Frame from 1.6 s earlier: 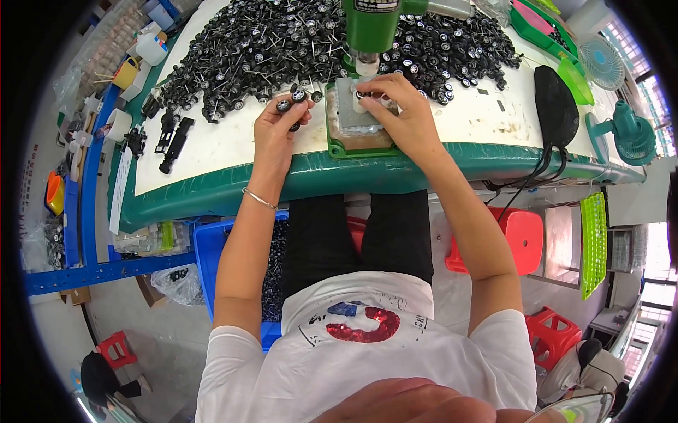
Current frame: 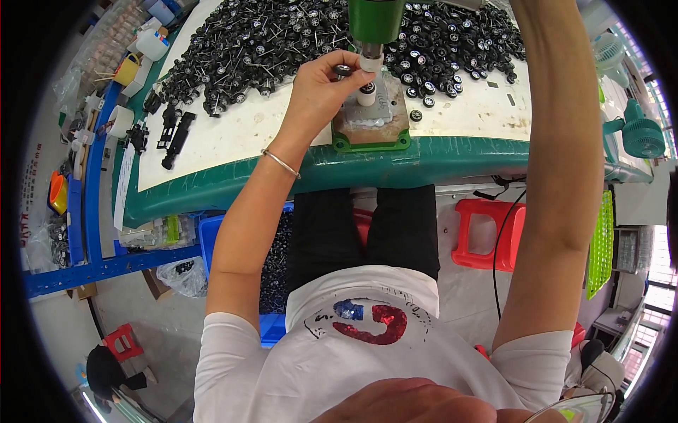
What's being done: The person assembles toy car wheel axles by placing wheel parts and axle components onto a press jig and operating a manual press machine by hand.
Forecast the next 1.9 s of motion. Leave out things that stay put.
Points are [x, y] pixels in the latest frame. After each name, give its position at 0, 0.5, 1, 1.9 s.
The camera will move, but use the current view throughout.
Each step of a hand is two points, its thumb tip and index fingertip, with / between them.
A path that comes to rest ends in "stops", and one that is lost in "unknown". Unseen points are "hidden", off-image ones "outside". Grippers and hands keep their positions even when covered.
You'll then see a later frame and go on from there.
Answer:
bunch of black wheels on axles: [343, 71] [336, 75] [281, 98] [289, 97]
left hand: [372, 76]/[367, 72] [372, 75]/[368, 62] [292, 75]/[292, 73] [300, 67]/[304, 64]

